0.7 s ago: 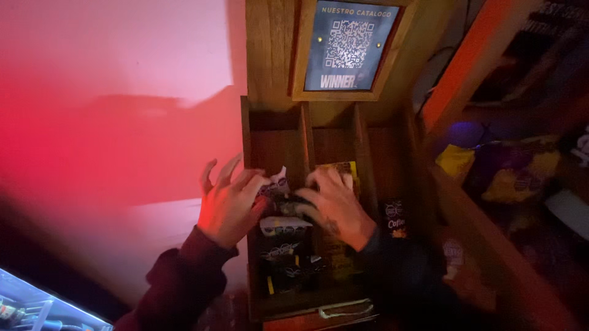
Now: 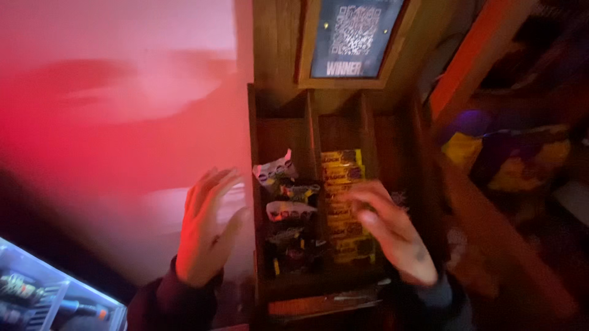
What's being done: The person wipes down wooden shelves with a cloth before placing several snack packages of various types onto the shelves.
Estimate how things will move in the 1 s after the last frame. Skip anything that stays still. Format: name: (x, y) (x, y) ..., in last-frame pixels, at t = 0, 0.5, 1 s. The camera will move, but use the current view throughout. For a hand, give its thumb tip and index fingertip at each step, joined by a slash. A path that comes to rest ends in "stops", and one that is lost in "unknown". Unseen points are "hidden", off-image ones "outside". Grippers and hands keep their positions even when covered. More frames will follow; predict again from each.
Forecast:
left hand: (241, 209)/(240, 178) (141, 316)/(171, 303) outside/(135, 327)
right hand: (359, 214)/(338, 203) (361, 295)/(346, 319) outside/(315, 320)

